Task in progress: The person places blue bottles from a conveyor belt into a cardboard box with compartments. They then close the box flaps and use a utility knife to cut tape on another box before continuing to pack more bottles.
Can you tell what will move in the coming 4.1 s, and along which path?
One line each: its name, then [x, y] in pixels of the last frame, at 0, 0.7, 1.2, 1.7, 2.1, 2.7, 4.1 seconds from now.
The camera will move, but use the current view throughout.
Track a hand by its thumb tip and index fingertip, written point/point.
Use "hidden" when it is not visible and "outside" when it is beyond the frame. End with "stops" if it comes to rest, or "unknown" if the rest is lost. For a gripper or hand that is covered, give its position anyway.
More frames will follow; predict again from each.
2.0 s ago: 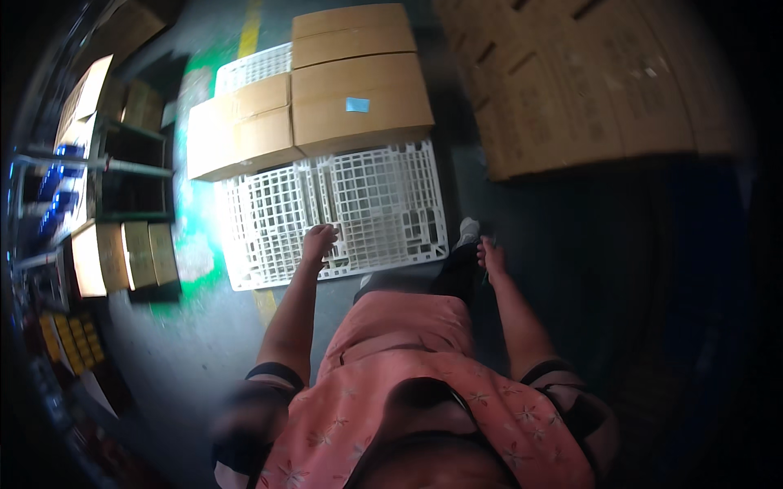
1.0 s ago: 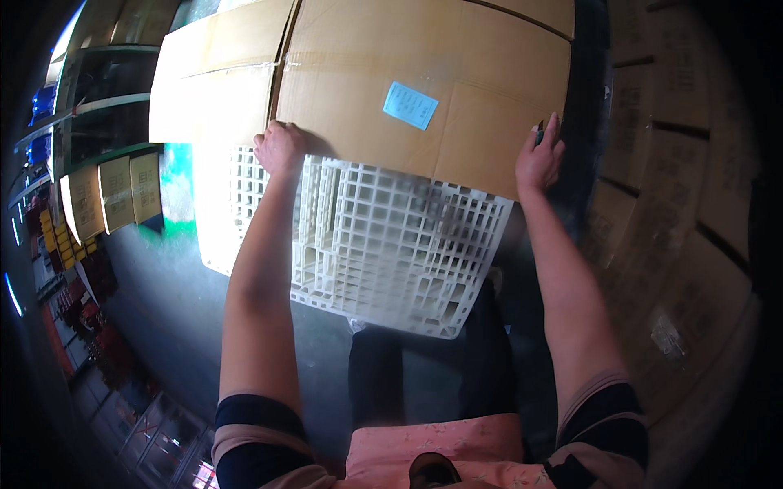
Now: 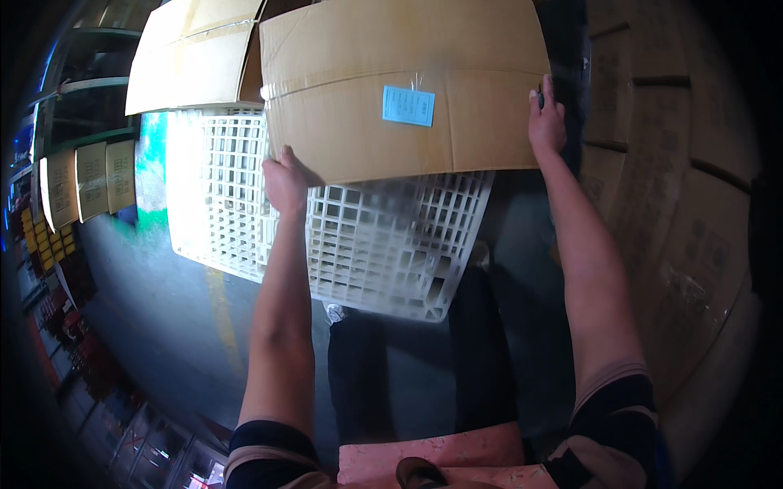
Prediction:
cardboard box with blue label and dividers: [406, 92] [389, 319] [377, 300] [405, 323] [352, 435] outside [171, 488]
green utility knife: [540, 98] [525, 308] [522, 280] hidden hidden hidden hidden
left hand: [286, 147]/[279, 165] [297, 333]/[313, 339] [302, 264]/[316, 266] [310, 283]/[325, 279] [246, 386]/[262, 376] [185, 473]/[199, 468] [175, 484]/[178, 478]
right hand: [532, 93]/[548, 77] [521, 301]/[534, 286] [519, 274]/[526, 272] [533, 267]/[531, 271] [532, 324]/[524, 315] [411, 417]/[421, 398] [159, 424]/[166, 420]

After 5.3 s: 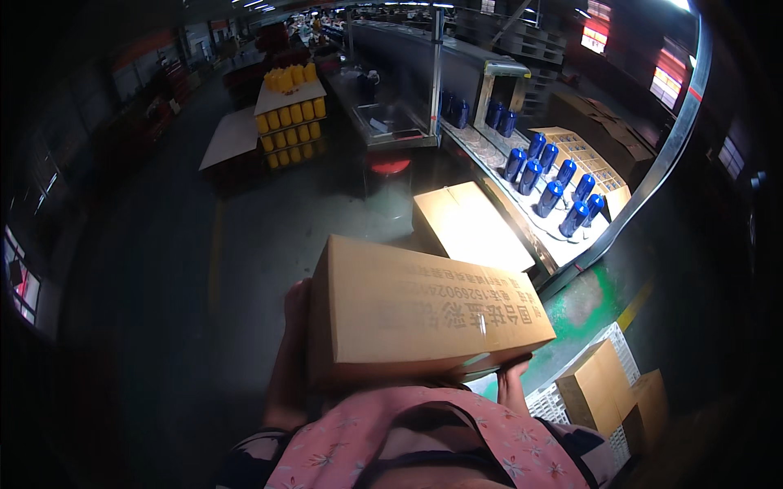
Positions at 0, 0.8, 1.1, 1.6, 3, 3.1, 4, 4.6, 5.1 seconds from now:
cardboard box with blue label and dividers: [422, 315] [454, 257] [434, 236] [445, 226] [465, 210] [469, 209] [468, 199] [468, 183] [450, 191]
green utility knife: hidden [488, 297] [464, 259] hidden [494, 165] [481, 152] [518, 168] [512, 156] [499, 134]
left hand: [307, 285]/[314, 292] [424, 161]/[426, 170] [426, 155]/[427, 163] [441, 148]/[444, 157] [449, 138]/[448, 137] [451, 137]/[450, 135] [444, 126]/[451, 124] [416, 108]/[422, 106] [392, 125]/[397, 128]
right hand: [528, 348]/[521, 339] [525, 293]/[517, 292] [499, 256]/[490, 262] [515, 233]/[506, 246] [493, 165]/[491, 170] [481, 154]/[482, 160] [520, 164]/[515, 168] [523, 153]/[521, 152] [509, 131]/[506, 133]

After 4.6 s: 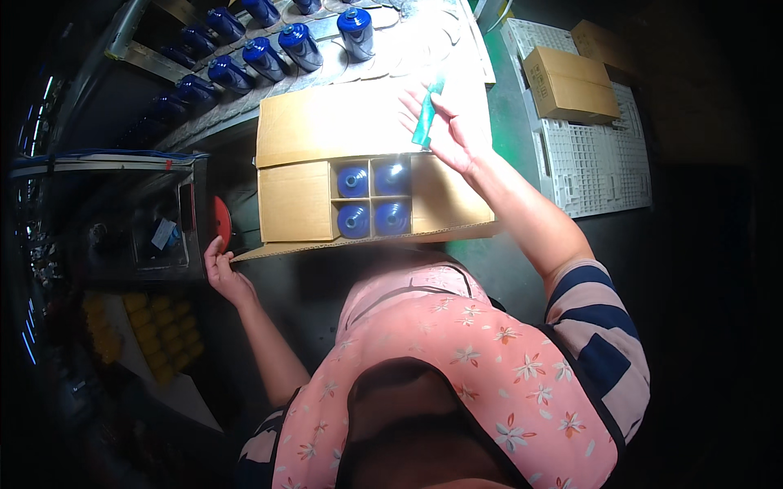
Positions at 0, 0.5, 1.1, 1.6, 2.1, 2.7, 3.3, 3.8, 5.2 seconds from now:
cardboard box with blue label and dividers: [373, 171] [375, 204] [379, 160] [379, 160] [379, 160] [379, 160] [379, 160] [379, 160] [310, 209]
green utility knife: [427, 115] [436, 171] [398, 232] [399, 235] [411, 229] [397, 224] [365, 223] [322, 236] [387, 208]
left hand: [223, 255]/[217, 238] [264, 305]/[270, 296] [352, 258]/[352, 251] [337, 257]/[336, 254] [334, 237]/[337, 238] [313, 236]/[313, 232] [308, 248]/[310, 232] [300, 260]/[287, 244] [286, 268]/[279, 260]
right hand: [437, 93]/[416, 84] [451, 150]/[424, 139] [405, 218]/[377, 208] [391, 247]/[376, 221] [411, 248]/[393, 210] [396, 239]/[386, 202] [355, 239]/[352, 209] [316, 244]/[316, 221] [386, 228]/[381, 232]

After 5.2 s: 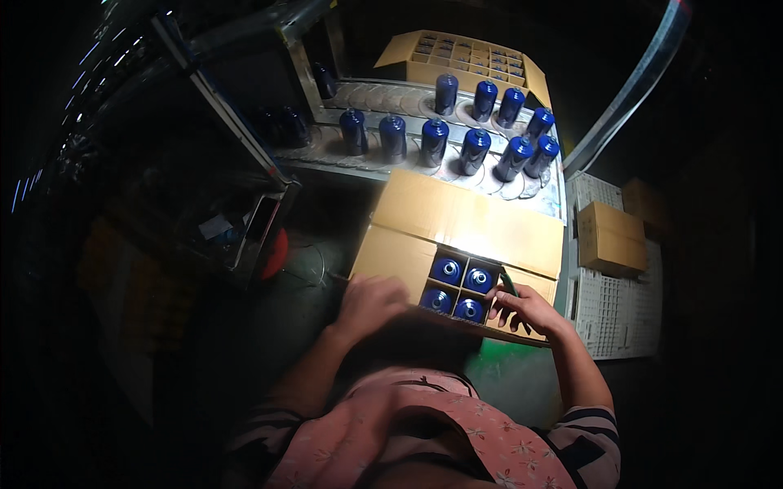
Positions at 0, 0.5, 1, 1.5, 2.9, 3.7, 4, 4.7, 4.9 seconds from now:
cardboard box with blue label and dividers: [455, 263] [450, 259] [469, 252] [473, 257] [464, 238] [437, 269] [432, 259] [440, 238] [437, 233]
green utility knife: [508, 284] [483, 280] [532, 226] [495, 257] [563, 216] [552, 227] [542, 216] [547, 204] [547, 206]
left hand: [402, 307]/[401, 297] [392, 315]/[383, 314] [422, 281]/[425, 271] [427, 260]/[414, 258] [384, 149]/[388, 158] [346, 190]/[350, 196] [348, 184]/[355, 182] [372, 159]/[377, 167] [366, 159]/[370, 159]
right hand: [504, 298]/[493, 302] [484, 269]/[478, 266] [530, 215]/[526, 203] [503, 264]/[496, 256] [558, 207]/[553, 209] [541, 226]/[544, 221] [532, 217]/[527, 210] [539, 201]/[534, 208] [548, 199]/[547, 202]

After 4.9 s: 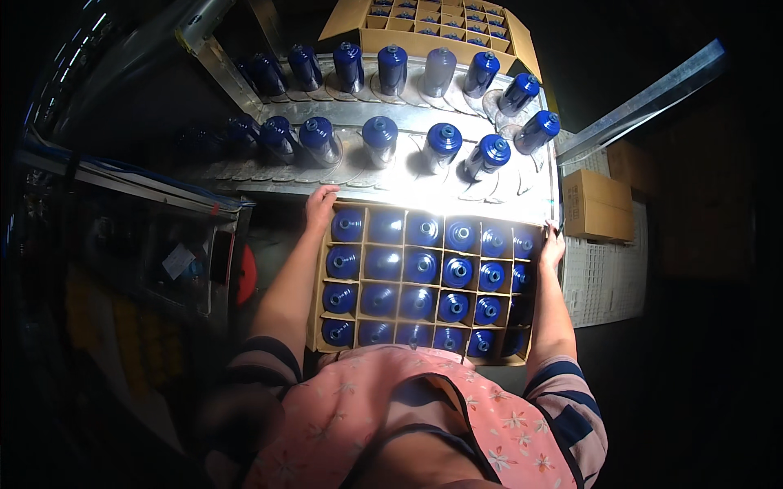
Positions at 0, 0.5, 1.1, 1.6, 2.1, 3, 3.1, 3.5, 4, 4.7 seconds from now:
cardboard box with blue label and dividers: [428, 281] [431, 288] [443, 289] [425, 274] [441, 261] [426, 284] [425, 281] [428, 288] [423, 281] [430, 292]
green utility knife: [549, 230] [546, 275] [554, 276] [544, 275] [535, 260] [551, 274] [550, 274] [552, 275] [552, 273] [552, 283]
blue bottle: [341, 262] [341, 262] [341, 262] [341, 262] [341, 262] [341, 262] [346, 259] [342, 264] [301, 131] [437, 139]
left hand: [333, 195]/[338, 192] [329, 275]/[313, 261] [334, 287]/[323, 278] [305, 118]/[290, 104] [337, 100]/[336, 90] [343, 276]/[340, 258] [343, 270]/[341, 252] [333, 264]/[332, 248] [293, 117]/[288, 107] [353, 246]/[355, 230]
right hand: [551, 224]/[548, 222] [543, 270]/[537, 274] [551, 270]/[542, 278] [543, 271]/[539, 272] [531, 263]/[531, 256] [548, 269]/[544, 270] [547, 269]/[544, 270] [550, 271]/[544, 271] [549, 268]/[546, 267] [551, 278]/[548, 278]

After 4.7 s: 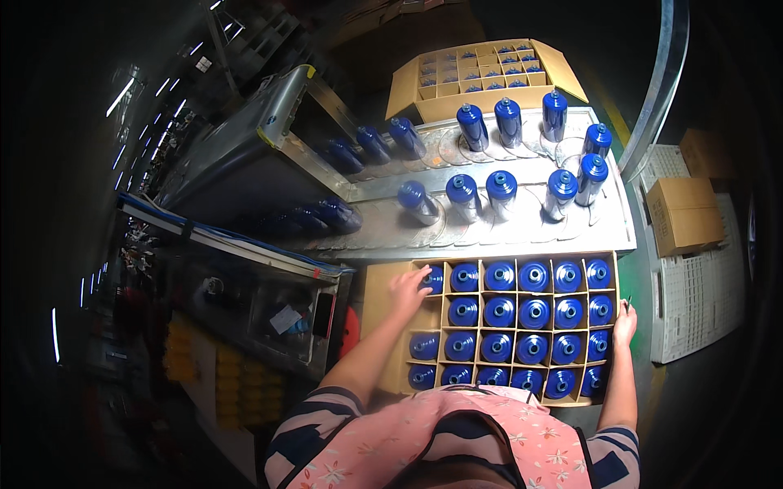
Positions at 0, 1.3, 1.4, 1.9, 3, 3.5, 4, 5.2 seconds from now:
blue bottle: [431, 280] [444, 188] stops
left hand: [429, 288]/[429, 275] [380, 195]/[368, 185] [389, 189]/[378, 180] [432, 190]/[425, 177] [418, 307]/[412, 297] [443, 204]/[436, 187] [493, 176]/[487, 163] [390, 184]/[384, 174]

